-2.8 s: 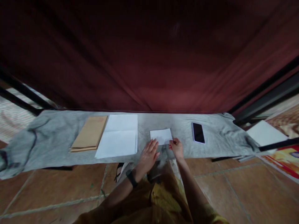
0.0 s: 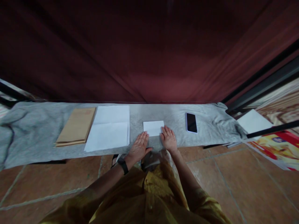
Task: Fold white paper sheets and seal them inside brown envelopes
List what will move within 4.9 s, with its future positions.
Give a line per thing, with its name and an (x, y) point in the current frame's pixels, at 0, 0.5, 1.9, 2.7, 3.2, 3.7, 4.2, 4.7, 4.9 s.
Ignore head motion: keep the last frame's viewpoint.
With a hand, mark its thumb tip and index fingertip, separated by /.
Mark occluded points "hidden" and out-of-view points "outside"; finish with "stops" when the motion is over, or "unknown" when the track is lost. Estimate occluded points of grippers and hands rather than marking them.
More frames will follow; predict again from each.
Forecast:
small folded white paper: (154, 128) (154, 128) (156, 129) (155, 130) (155, 130) (155, 130) (155, 130) (163, 127) (162, 127)
brown envelope: (77, 125) (77, 125) (77, 125) (78, 126) (71, 124) (99, 125) (126, 125) (129, 127) (129, 126)
left hand: (152, 149)/(149, 136) (149, 148)/(146, 136) (150, 151)/(146, 136) (79, 134)/(66, 133) (65, 134)/(49, 131) unknown
right hand: (162, 135)/(162, 128) (164, 131)/(163, 126) (161, 131)/(162, 130) (161, 133)/(162, 132) (161, 133)/(162, 132) (161, 133)/(162, 131) (162, 132)/(162, 131) (168, 132)/(169, 130) (168, 132)/(169, 131)

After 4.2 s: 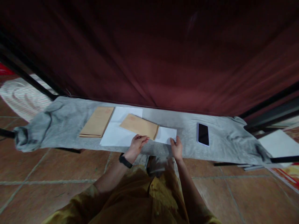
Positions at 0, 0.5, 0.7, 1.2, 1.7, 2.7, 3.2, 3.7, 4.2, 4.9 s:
small folded white paper: (165, 135) (173, 133) (172, 134) (171, 134) (170, 134) (163, 129) (164, 130) (162, 131) (175, 133) (170, 136)
brown envelope: (139, 126) (141, 129) (141, 128) (141, 129) (141, 129) (140, 132) stops
left hand: (148, 135)/(144, 138) (153, 143)/(155, 132) (153, 143)/(155, 128) (152, 143)/(157, 126) (152, 143)/(155, 125) (151, 142)/(153, 127) (152, 142)/(155, 129) (153, 142)/(157, 129) (152, 142)/(156, 126) (151, 141)/(156, 125)
right hand: (172, 138)/(172, 138) (178, 139)/(179, 138) (178, 139)/(179, 139) (177, 139)/(177, 139) (176, 139)/(176, 138) (167, 135)/(165, 134) (169, 136)/(168, 135) (168, 136)/(167, 135) (182, 139)/(181, 138) (177, 138)/(176, 137)

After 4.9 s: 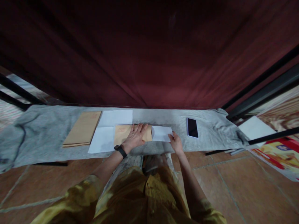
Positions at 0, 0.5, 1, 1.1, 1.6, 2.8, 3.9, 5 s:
small folded white paper: (162, 134) (160, 134) (159, 134) (159, 134) (158, 133) (157, 133) (157, 134) (154, 133)
left hand: (144, 141)/(147, 125) (143, 142)/(148, 127) (143, 142)/(148, 129) (143, 143)/(148, 129) (143, 143)/(147, 129) (144, 145)/(148, 130) (148, 144)/(150, 132) (142, 145)/(145, 126)
right hand: (168, 134)/(168, 134) (165, 135)/(165, 135) (164, 135)/(164, 136) (164, 135)/(164, 136) (166, 135)/(165, 135) (166, 134)/(164, 134) (164, 135)/(163, 132) (158, 136)/(155, 135)

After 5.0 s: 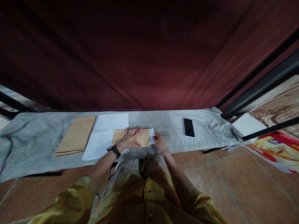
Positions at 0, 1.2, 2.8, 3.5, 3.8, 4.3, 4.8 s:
brown envelope: (131, 138) (131, 139) (132, 138) (131, 139) (131, 140) (141, 132) (147, 131)
left hand: (140, 148)/(142, 129) (141, 148)/(142, 129) (142, 148)/(145, 135) unknown
right hand: (155, 138)/(152, 138) (151, 138)/(150, 138) (150, 137)/(150, 135) (149, 137)/(149, 137) (148, 137)/(149, 136) (156, 138)/(156, 138) (153, 145)/(155, 147)

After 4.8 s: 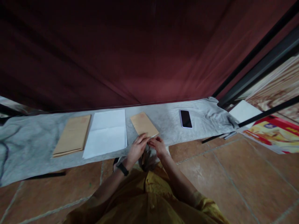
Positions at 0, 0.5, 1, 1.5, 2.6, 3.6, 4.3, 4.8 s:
brown envelope: (144, 126) (141, 125) (141, 126) (141, 126) (141, 126) (141, 125) (144, 120) (171, 116)
left hand: (146, 143)/(151, 139) (141, 142)/(142, 142) (140, 141)/(142, 139) (147, 151)/(149, 141) (139, 153)/(143, 144) (141, 150)/(140, 143) (146, 136)/(145, 133) (150, 142)/(150, 141)
right hand: (150, 138)/(153, 140) (154, 140)/(151, 138) (152, 137)/(152, 137) (152, 139)/(151, 137) (149, 147)/(147, 139) (147, 146)/(148, 138) (149, 142)/(150, 134) (171, 129)/(171, 132)

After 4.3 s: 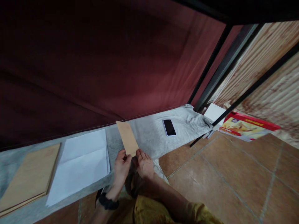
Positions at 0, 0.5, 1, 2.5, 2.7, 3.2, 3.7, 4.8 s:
brown envelope: (128, 138) (155, 129) (156, 131) stops
creased white paper sheet: (80, 162) (80, 162) (80, 162) (80, 162) (80, 162) (75, 166) (104, 178) (129, 147)
left hand: (131, 154)/(129, 152) (136, 160)/(137, 159) (135, 165)/(136, 163) (98, 184)/(81, 177) (98, 184)/(81, 177) (59, 199)/(53, 190) (91, 169)/(95, 167) (112, 160)/(122, 150)
right hand: (136, 160)/(136, 151) (156, 141)/(157, 144) (157, 140)/(158, 143) unknown

